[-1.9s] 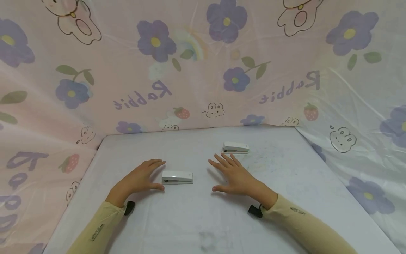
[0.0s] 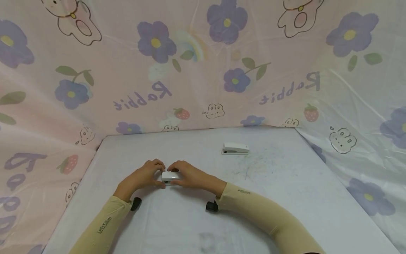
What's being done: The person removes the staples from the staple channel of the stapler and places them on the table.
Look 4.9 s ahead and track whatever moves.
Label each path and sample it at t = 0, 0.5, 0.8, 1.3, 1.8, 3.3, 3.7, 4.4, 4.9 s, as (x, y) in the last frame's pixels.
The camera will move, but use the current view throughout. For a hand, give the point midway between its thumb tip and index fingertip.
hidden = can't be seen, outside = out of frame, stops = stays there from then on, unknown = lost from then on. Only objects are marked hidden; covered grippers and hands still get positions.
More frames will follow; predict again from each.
white stapler: (175, 176) (175, 176) (175, 175) (176, 175) (181, 177) (187, 178) (185, 178) (182, 177) (181, 178)
right hand: (170, 178) (168, 180) (169, 178) (173, 173) (184, 170) (207, 176) (195, 175) (178, 181) (176, 183)

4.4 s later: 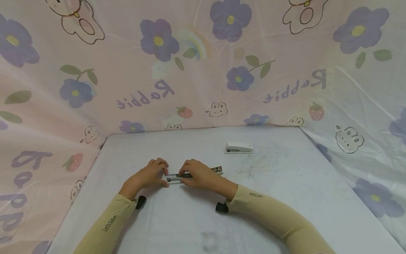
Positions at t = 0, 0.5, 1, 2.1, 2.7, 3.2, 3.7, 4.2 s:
strip of silver staples: (172, 176) (172, 176) (172, 176) (171, 176) (173, 175) (175, 179) (178, 184) (181, 189)
right hand: (181, 180) (179, 182) (178, 180) (174, 177) (176, 176) (179, 179) (182, 185) (185, 191)

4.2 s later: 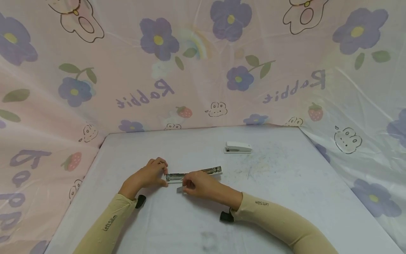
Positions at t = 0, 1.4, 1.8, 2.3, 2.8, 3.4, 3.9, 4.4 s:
white stapler: (183, 176) (192, 175) (199, 174) stops
left hand: (168, 183) (168, 183) (172, 172) (184, 158) (200, 155) (215, 148) (222, 149) (226, 150)
right hand: (184, 191) (188, 194) (199, 185) (222, 159) (232, 148) stops

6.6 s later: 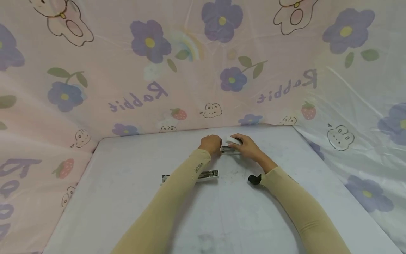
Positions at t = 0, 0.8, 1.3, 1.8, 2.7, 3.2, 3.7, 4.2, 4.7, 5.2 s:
white stapler: (232, 147) (234, 148) (237, 148) (241, 148) (242, 148) (242, 148) (241, 148) stops
right hand: (230, 143) (238, 139) (245, 137) (256, 136) (259, 141) (257, 136) (241, 145) (233, 151) stops

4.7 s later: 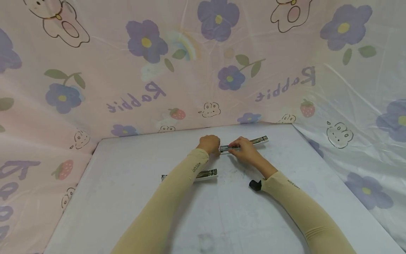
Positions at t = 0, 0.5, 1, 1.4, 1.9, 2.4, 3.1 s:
strip of silver staples: (225, 147) (225, 147) (224, 148) (224, 147) (226, 145) (228, 153) (231, 159)
right hand: (231, 150) (231, 149) (230, 147) (229, 147) (232, 145) (234, 151) (236, 159)

